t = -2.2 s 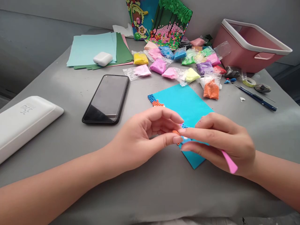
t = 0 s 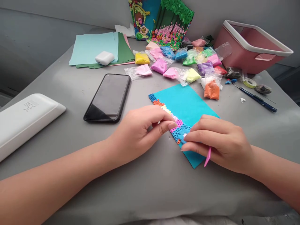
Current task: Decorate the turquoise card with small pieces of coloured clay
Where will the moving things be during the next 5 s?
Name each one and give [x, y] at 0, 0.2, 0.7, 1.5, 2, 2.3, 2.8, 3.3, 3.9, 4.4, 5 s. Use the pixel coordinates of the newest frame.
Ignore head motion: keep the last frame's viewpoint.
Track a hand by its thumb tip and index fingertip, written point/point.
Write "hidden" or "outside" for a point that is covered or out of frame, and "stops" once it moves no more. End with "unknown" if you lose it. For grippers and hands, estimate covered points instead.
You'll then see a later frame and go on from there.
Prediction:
pink plastic sculpting tool: [209, 154] [200, 156] [195, 140] [222, 133] [206, 140] [202, 141] [222, 138] [227, 156] [231, 166] [232, 162] [247, 154]
small lump of orange clay: hidden hidden hidden hidden hidden hidden hidden [175, 128] [181, 133] [186, 138] hidden
left hand: [173, 122]/[172, 130] [172, 122]/[172, 129] [173, 121]/[172, 129] [173, 126]/[177, 129] [173, 128]/[176, 133] [173, 128]/[175, 134] [173, 128]/[175, 134] [180, 136]/[183, 122] [183, 141]/[185, 123] [186, 135]/[183, 122] [188, 135]/[187, 126]
right hand: [185, 144]/[186, 144] [183, 145]/[182, 146] [180, 144]/[175, 131] [232, 129]/[201, 141] [207, 143]/[197, 151] [203, 141]/[196, 151] [273, 134]/[211, 144] [194, 137]/[182, 136] [192, 139]/[186, 142] [193, 139]/[186, 139] [199, 136]/[195, 137]

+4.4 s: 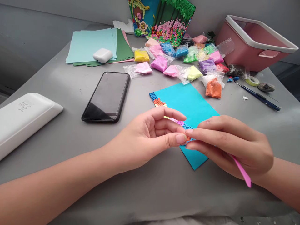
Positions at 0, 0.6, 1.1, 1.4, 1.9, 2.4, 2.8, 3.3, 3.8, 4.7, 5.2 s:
pink plastic sculpting tool: [239, 164] [255, 157] [247, 159] [239, 151] [229, 158] [228, 164] [216, 165] [214, 159] [236, 169] [227, 149] [234, 159]
small lump of orange clay: [188, 139] hidden hidden hidden hidden hidden hidden hidden hidden hidden [174, 133]
left hand: [189, 136]/[185, 122] [190, 135]/[190, 126] [182, 119]/[180, 117] [180, 115]/[178, 116] [181, 117]/[179, 117] [182, 119]/[178, 118] [185, 120]/[178, 117] [185, 120]/[178, 117] [182, 121]/[180, 119] [171, 130]/[180, 134] [172, 133]/[181, 137]
right hand: [195, 140]/[188, 140] [202, 136]/[198, 138] [200, 136]/[198, 139] [202, 133]/[197, 136] [190, 147]/[193, 147] [189, 147]/[188, 147] [188, 142]/[183, 147] [186, 143]/[181, 145] [201, 149]/[188, 147] [231, 145]/[212, 153] [214, 164]/[208, 161]

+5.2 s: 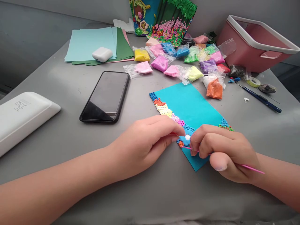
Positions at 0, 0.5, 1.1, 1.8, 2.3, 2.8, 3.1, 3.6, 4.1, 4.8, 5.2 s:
pink plastic sculpting tool: [237, 164] [234, 164] [247, 169] [247, 171] [245, 159] [234, 161] [227, 161] [215, 157] [212, 164] [221, 155] [215, 154]
small lump of orange clay: [174, 134] [174, 134] [182, 139] [187, 142] [188, 144] hidden hidden hidden [173, 130] [175, 135] [175, 135]
left hand: [173, 134]/[181, 139] [172, 134]/[181, 139] [187, 141]/[186, 131] [190, 147]/[188, 131] [190, 146]/[190, 134] [183, 129]/[182, 126] [183, 129]/[182, 127] [184, 131]/[182, 129] [178, 132]/[181, 129] [173, 136]/[180, 139] [173, 137]/[179, 140]
right hand: [216, 169]/[209, 165] [217, 165]/[210, 166] [196, 145]/[195, 151] [195, 147]/[191, 149] [203, 140]/[197, 143] [192, 147]/[191, 148] [190, 152]/[191, 150] [189, 152]/[184, 147] [189, 160]/[183, 148] [226, 166]/[208, 163] [219, 165]/[208, 164]

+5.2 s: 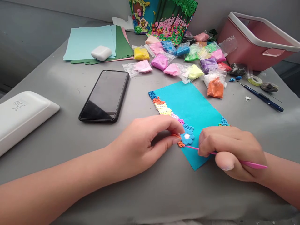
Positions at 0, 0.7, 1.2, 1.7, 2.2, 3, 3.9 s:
pink plastic sculpting tool: [216, 154] [260, 147] [262, 175] [252, 182] [257, 160] [237, 166] [223, 170]
small lump of orange clay: [175, 135] [174, 134] [183, 140] [187, 147] [184, 137] hidden hidden
left hand: [174, 136]/[179, 139] [175, 136]/[180, 138] [187, 142]/[186, 139] [194, 154]/[188, 140] [190, 141]/[189, 135] [185, 131]/[182, 128] [184, 130]/[181, 129]
right hand: [221, 165]/[209, 164] [236, 125]/[213, 132] [210, 145]/[199, 141] [202, 148]/[191, 150] [214, 133]/[210, 138] [202, 140]/[191, 144] [196, 147]/[185, 153]

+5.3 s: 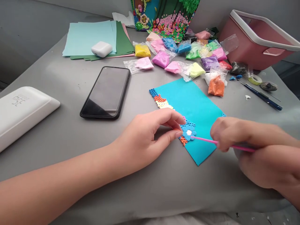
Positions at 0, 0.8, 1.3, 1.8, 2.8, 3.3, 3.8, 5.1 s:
pink plastic sculpting tool: [237, 148] [220, 149] [214, 148] [272, 155] [242, 119] [269, 170] [251, 168] [258, 159]
left hand: [178, 131]/[181, 128] [179, 131]/[183, 129] [179, 131]/[182, 129] [188, 131]/[186, 128] [193, 132]/[187, 125] [192, 138]/[189, 133] [197, 142]/[192, 127] [200, 144]/[192, 127]

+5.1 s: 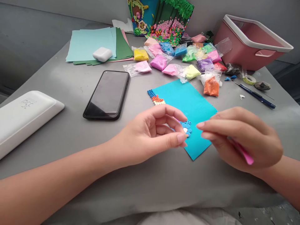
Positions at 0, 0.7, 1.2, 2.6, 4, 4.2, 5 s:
pink plastic sculpting tool: [241, 150] [243, 143] [218, 147] [229, 127] [236, 142] [230, 149] [233, 131]
left hand: [192, 139]/[185, 125] [196, 116]/[185, 111] [187, 112]/[181, 110] [182, 123]/[183, 117] [185, 131]/[187, 117] [190, 132]/[186, 112] [187, 125]/[183, 118]
right hand: [206, 129]/[197, 134] [202, 126]/[203, 132] [190, 135]/[190, 138] [239, 111]/[201, 130] [200, 125]/[191, 123] [192, 132]/[186, 131] [200, 119]/[203, 123]

